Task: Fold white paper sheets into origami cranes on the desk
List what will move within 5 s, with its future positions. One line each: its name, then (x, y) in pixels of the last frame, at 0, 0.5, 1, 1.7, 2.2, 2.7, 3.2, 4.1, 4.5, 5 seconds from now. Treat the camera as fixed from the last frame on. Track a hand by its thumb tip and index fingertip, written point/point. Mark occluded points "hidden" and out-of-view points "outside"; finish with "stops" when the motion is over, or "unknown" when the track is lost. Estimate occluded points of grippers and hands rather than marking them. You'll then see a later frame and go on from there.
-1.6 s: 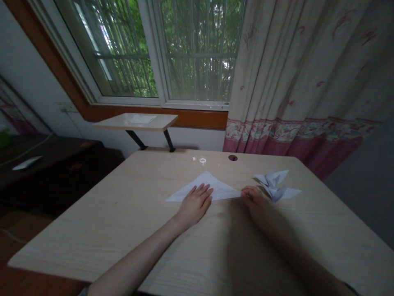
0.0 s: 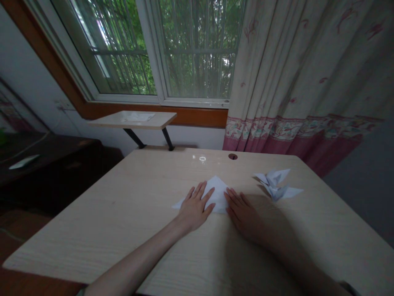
white paper sheet: (216, 199) (216, 197) (216, 196) (219, 196) (220, 196) (220, 190) (223, 207) stops
left hand: (214, 204)/(214, 189) (214, 204)/(209, 183) (213, 202)/(210, 184) (205, 192)/(207, 178) (205, 189)/(206, 187) (204, 193)/(206, 193) (203, 195)/(209, 194) (208, 201)/(215, 195) (209, 201)/(216, 195) (218, 215)/(215, 192)
right hand: (231, 209)/(223, 195) (232, 208)/(226, 194) (233, 205)/(231, 191) (239, 196)/(237, 191) (243, 196)/(241, 195) (249, 195)/(244, 192) (249, 196)/(242, 196) (237, 201)/(231, 196) (235, 203)/(230, 194) (235, 204)/(230, 196)

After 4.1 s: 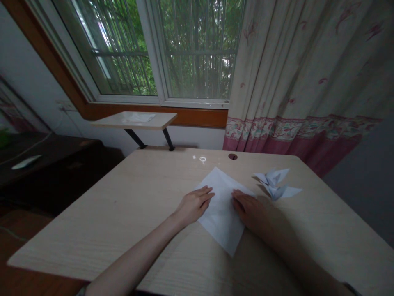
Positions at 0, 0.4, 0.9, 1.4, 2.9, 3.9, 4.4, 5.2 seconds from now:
white paper sheet: (222, 206) (222, 205) (222, 204) (219, 202) (220, 195) (217, 196) (217, 194) (220, 191)
left hand: (208, 200)/(215, 195) (209, 201)/(216, 195) (218, 215)/(216, 192) (211, 203)/(214, 192) (215, 208)/(214, 190) (204, 193)/(207, 188) (220, 212)/(216, 207) (214, 211)/(213, 215)
right hand: (237, 201)/(231, 196) (235, 203)/(230, 194) (235, 203)/(230, 196) (234, 204)/(230, 198) (235, 213)/(224, 208) (246, 221)/(225, 201) (239, 215)/(229, 211) (239, 206)/(241, 193)

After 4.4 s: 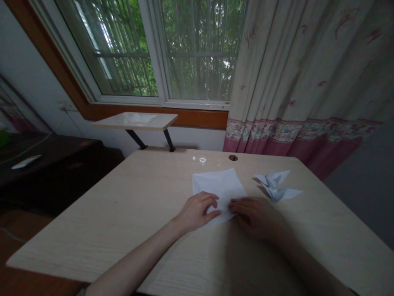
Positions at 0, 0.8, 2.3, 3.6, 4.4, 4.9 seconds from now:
left hand: (220, 214)/(217, 208) (215, 213)/(213, 216) (215, 210)/(219, 198) (217, 208)/(218, 204) (219, 213)/(227, 206) (217, 213)/(224, 206)
right hand: (239, 216)/(229, 213) (240, 207)/(242, 195) (235, 212)/(226, 209) (236, 206)/(226, 201) (237, 202)/(230, 201) (239, 199)/(239, 205)

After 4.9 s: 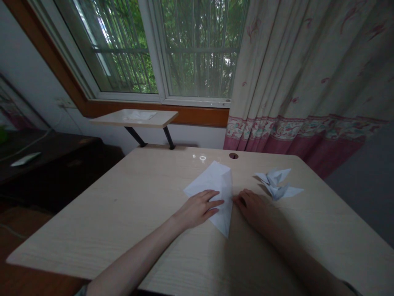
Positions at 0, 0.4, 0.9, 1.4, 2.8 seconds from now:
right hand: (239, 197)/(239, 203) (238, 199)/(239, 204) (236, 206)/(237, 211) (235, 216)/(235, 220) (233, 213)/(232, 220)

